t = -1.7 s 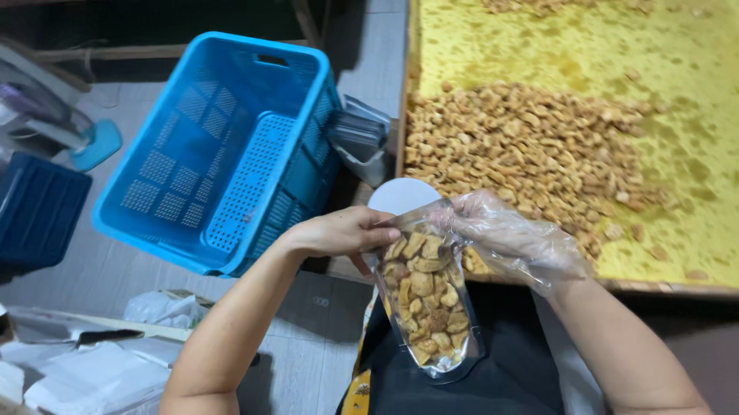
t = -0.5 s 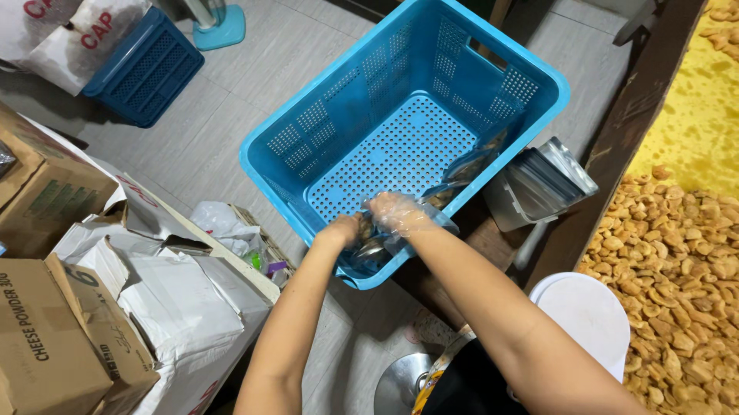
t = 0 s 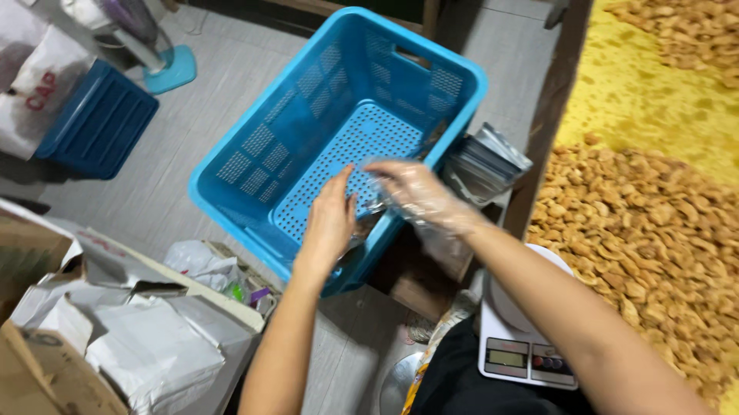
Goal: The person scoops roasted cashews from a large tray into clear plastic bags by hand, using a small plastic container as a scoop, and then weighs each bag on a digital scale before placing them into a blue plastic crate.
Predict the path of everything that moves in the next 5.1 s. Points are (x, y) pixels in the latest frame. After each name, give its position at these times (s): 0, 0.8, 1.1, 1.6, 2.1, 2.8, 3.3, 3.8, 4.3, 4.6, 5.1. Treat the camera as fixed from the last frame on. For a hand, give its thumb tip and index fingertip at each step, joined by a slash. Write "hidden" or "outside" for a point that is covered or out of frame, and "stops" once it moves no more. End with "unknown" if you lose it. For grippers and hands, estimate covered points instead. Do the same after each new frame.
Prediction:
clear and foil stand-up pouch: hidden (442, 179) (507, 181) (648, 270) (692, 268) (710, 283) (734, 302) (680, 282) (695, 274) outside outside
left hand: (357, 202)/(351, 174) (445, 181)/(442, 181) (502, 196)/(508, 198) (630, 308)/(620, 301) (645, 305)/(657, 298) (635, 297)/(676, 261) (631, 251)/(613, 215) (601, 225)/(594, 223) (615, 213)/(607, 215) (620, 221)/(617, 229) (705, 260)/(732, 255)
right hand: (384, 186)/(372, 174) (626, 285)/(621, 269) (665, 292)/(658, 274) (686, 314)/(662, 318) (669, 308)/(650, 305) (720, 294)/(682, 303) outside/(729, 308) outside outside outside outside

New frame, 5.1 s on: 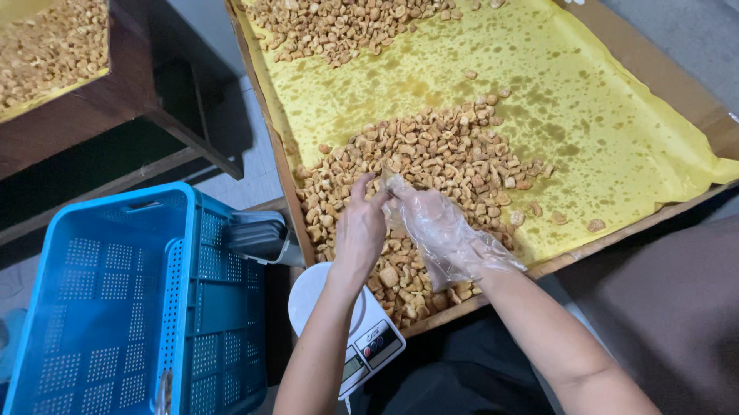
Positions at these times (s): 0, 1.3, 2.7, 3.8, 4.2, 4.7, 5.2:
clear and foil stand-up pouch: (393, 198) (348, 196) (325, 221) (313, 217) (302, 236) (287, 256) (300, 255)
pile of roasted cashews: (413, 184) (401, 210) (387, 215) (402, 237) (381, 222) (386, 254) (387, 233)
left hand: (377, 215)/(390, 198) (316, 216)/(325, 186) (293, 244)/(302, 213) (282, 238)/(291, 204) (270, 271)/(277, 232) (250, 294)/(258, 260) (261, 292)/(273, 254)
right hand: (403, 201)/(393, 183) (419, 225)/(421, 210) (352, 141)/(359, 133) (382, 216)/(382, 204) (352, 134)/(364, 119) (293, 218)/(303, 221) (357, 245)/(341, 238)

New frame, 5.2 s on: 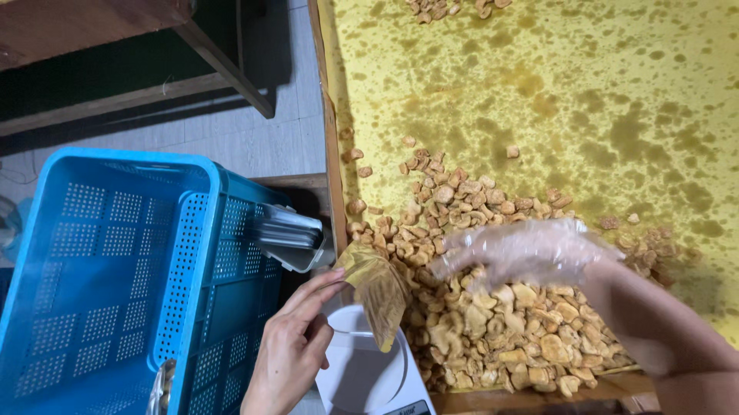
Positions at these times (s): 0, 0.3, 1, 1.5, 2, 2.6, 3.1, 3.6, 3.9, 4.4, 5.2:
clear and foil stand-up pouch: (376, 292) (374, 302) (378, 296) (392, 293) (414, 301) (424, 323) (464, 299) (530, 266) (530, 278) (516, 254) (499, 251)
pile of roasted cashews: (497, 294) (483, 291) (500, 278) (517, 296) (554, 319) (572, 322) (576, 314) outside stops
left hand: (323, 331)/(343, 283) (314, 340)/(337, 304) (318, 336)/(342, 298) (333, 323)/(357, 285) (370, 319)/(400, 278) (391, 346)/(420, 295) (432, 313)/(460, 260) (515, 270)/(519, 217) (530, 258)/(525, 225) (499, 255)/(503, 204) (479, 267)/(487, 205)
right hand: (450, 294)/(425, 270) (366, 150)/(356, 119) (475, 194)/(480, 168) (421, 200)/(422, 184) (519, 283)/(511, 241) (487, 298)/(483, 259) (505, 273)/(498, 264) (625, 226)/(606, 209) (578, 215)/(569, 182) (579, 331)/(600, 279) (623, 250)/(587, 229)

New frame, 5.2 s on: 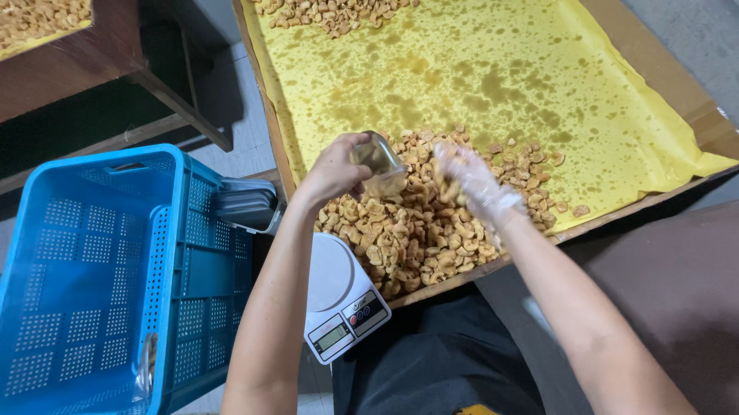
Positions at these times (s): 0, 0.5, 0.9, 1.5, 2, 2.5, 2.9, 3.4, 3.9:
clear and foil stand-up pouch: (379, 166) (419, 176) (415, 179) (404, 176) (388, 186) (393, 176) (417, 174) (412, 175) (402, 174)
left hand: (364, 176)/(365, 138) (404, 170)/(402, 137) (400, 164)/(398, 132) (382, 176)/(395, 147) (364, 184)/(373, 155) (378, 174)/(382, 141) (401, 163)/(404, 140) (398, 164)/(405, 135) (384, 173)/(398, 143)
right hand: (457, 150)/(441, 149) (423, 84)/(420, 77) (399, 98)/(397, 94) (450, 119)/(453, 103) (441, 221)/(455, 186) (426, 158)/(425, 137) (384, 122)/(384, 110) (397, 91)/(388, 82) (457, 139)/(455, 144)

